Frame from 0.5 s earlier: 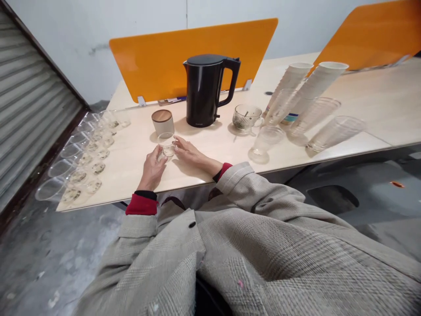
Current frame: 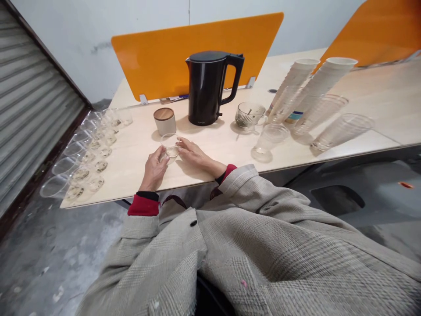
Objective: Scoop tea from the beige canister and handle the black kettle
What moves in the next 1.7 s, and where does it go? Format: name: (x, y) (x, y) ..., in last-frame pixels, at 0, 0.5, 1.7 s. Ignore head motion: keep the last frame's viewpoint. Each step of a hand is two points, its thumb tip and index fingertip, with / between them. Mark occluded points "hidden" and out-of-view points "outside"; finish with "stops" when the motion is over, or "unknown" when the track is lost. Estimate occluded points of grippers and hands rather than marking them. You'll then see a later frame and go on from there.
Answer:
left hand: (168, 157)/(166, 147) (161, 156)/(156, 143) (168, 160)/(163, 150)
right hand: (177, 149)/(173, 138) (186, 142)/(185, 132) (184, 158)/(184, 147)

